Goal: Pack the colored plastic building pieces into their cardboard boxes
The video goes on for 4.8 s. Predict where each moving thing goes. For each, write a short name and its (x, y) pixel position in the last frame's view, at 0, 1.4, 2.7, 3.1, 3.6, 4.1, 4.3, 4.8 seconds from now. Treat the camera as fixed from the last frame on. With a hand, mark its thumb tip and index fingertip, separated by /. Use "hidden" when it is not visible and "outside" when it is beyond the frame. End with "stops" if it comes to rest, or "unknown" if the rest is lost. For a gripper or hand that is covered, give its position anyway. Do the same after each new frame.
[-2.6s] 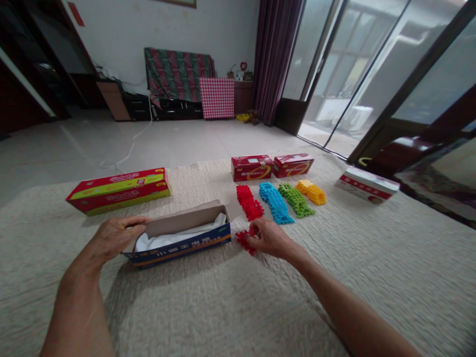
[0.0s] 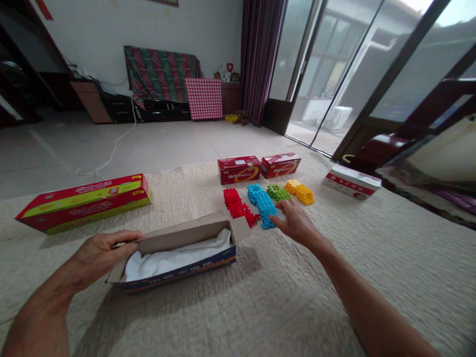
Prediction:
blue cardboard box with white lining: (177, 257) (160, 234) (146, 217) stops
red cardboard box with white lining: (239, 170) (238, 168) (182, 268) (188, 270) (189, 267) (193, 267) (191, 268) (191, 274)
left hand: (139, 245)/(145, 239) (107, 234)/(116, 229) (138, 243)/(146, 228) (167, 289)/(175, 249) (164, 292)/(178, 248) (165, 286)/(180, 246) (163, 285)/(178, 246) (157, 284)/(179, 244)
right hand: (271, 217)/(275, 210) (235, 173)/(227, 156) (210, 253)/(201, 240) (225, 256)/(206, 240) (223, 256)/(203, 240) (222, 260)/(205, 243) (221, 260)/(209, 251) (221, 255)/(213, 260)

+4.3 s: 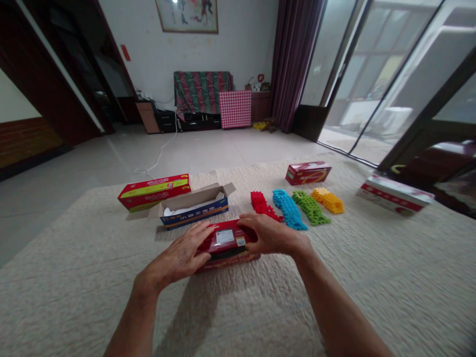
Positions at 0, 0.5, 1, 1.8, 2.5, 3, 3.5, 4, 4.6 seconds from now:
red cardboard box with white lining: (227, 244) (228, 247) (226, 242) (226, 243) (227, 246) (225, 248) (223, 252) (218, 252) (217, 249)
red plastic window piece: (277, 218) (277, 218) (277, 218) (277, 218) (277, 218) (277, 218) (277, 218) (270, 217) (274, 231)
left hand: (206, 254)/(216, 229) (202, 252)/(217, 228) (203, 223)/(199, 207) (211, 234)/(209, 219) (181, 242)/(194, 229) (191, 245)/(206, 231) (194, 240)/(207, 231) (201, 237)/(208, 230) (203, 233)/(207, 230)
right hand: (249, 244)/(240, 236) (250, 238)/(243, 241) (247, 207)/(245, 195) (245, 233)/(237, 218) (269, 227)/(260, 223) (270, 224)/(266, 229) (274, 218)/(269, 214) (267, 222)/(269, 220) (270, 229)/(269, 233)

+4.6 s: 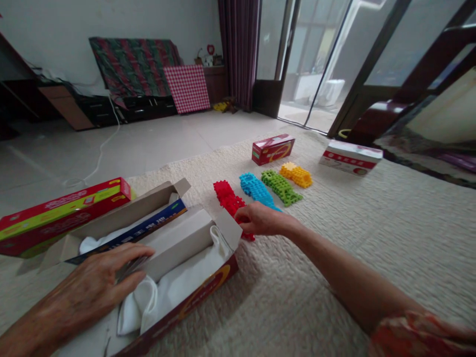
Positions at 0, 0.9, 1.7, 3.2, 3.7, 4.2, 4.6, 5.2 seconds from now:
red plastic window piece: (245, 228) (244, 233) (243, 240) (183, 281) (158, 306) (167, 300) (174, 297) (174, 297)
red plastic building piece: hidden (243, 238) (254, 249) stops
left hand: (145, 265)/(155, 254) (143, 265)/(153, 253) (141, 263)/(152, 254) (139, 293)/(156, 247) (130, 292)/(154, 248) (134, 293)/(156, 250) (129, 293)/(151, 249) (128, 286)/(146, 250)
right hand: (241, 226)/(241, 232) (248, 230)/(250, 234) (244, 232)/(242, 235) (171, 307)/(176, 281) (153, 319)/(157, 330) unknown

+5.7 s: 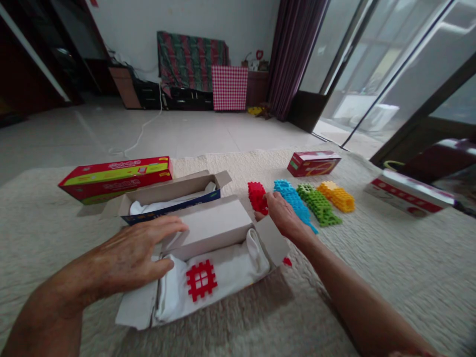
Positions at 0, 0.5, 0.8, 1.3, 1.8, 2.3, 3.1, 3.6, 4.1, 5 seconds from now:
red plastic window piece: (264, 209) (305, 259) (306, 263) (302, 229) (207, 273) (201, 283) stops
red plastic square tile: hidden (267, 215) (267, 215) (267, 215) (267, 215) (267, 215) (268, 215) (275, 209) (223, 261) (234, 259)
right hand: (259, 211)/(264, 203) (301, 269)/(301, 254) (317, 277)/(292, 257) (302, 253)/(288, 221) (201, 292)/(173, 263) (203, 281)/(188, 260) (272, 221)/(271, 213) (278, 216)/(276, 208) (235, 276)/(225, 260) (254, 236)/(248, 237)

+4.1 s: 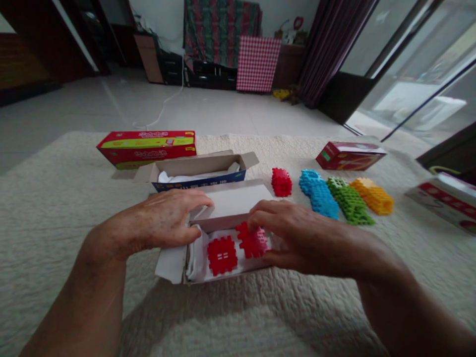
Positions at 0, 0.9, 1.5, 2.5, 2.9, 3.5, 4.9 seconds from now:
red plastic square tile: (251, 239) (262, 238) (255, 244) (248, 235) (252, 243) (257, 249) (257, 248)
right hand: (263, 254)/(253, 238) (287, 220)/(279, 220) (262, 245)/(256, 247) (271, 231)/(262, 240) (269, 242)/(264, 253) (271, 248)/(273, 244) (288, 191)/(282, 182)

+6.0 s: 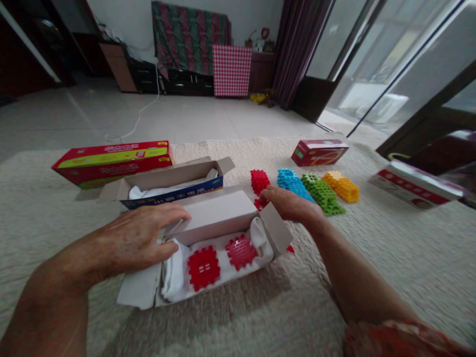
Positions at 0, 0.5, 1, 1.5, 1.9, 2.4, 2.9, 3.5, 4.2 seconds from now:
red plastic window piece: (262, 203) (252, 214) (239, 247) (236, 252) (234, 253) (229, 252) (226, 254) (232, 254) (230, 255)
right hand: (265, 211)/(261, 206) (261, 228)/(255, 205) (246, 258)/(244, 245) (243, 261)/(245, 248) (243, 251)/(244, 248) (244, 245)/(243, 249) (229, 256)/(231, 250) (238, 259)/(234, 249) (234, 266)/(232, 248)

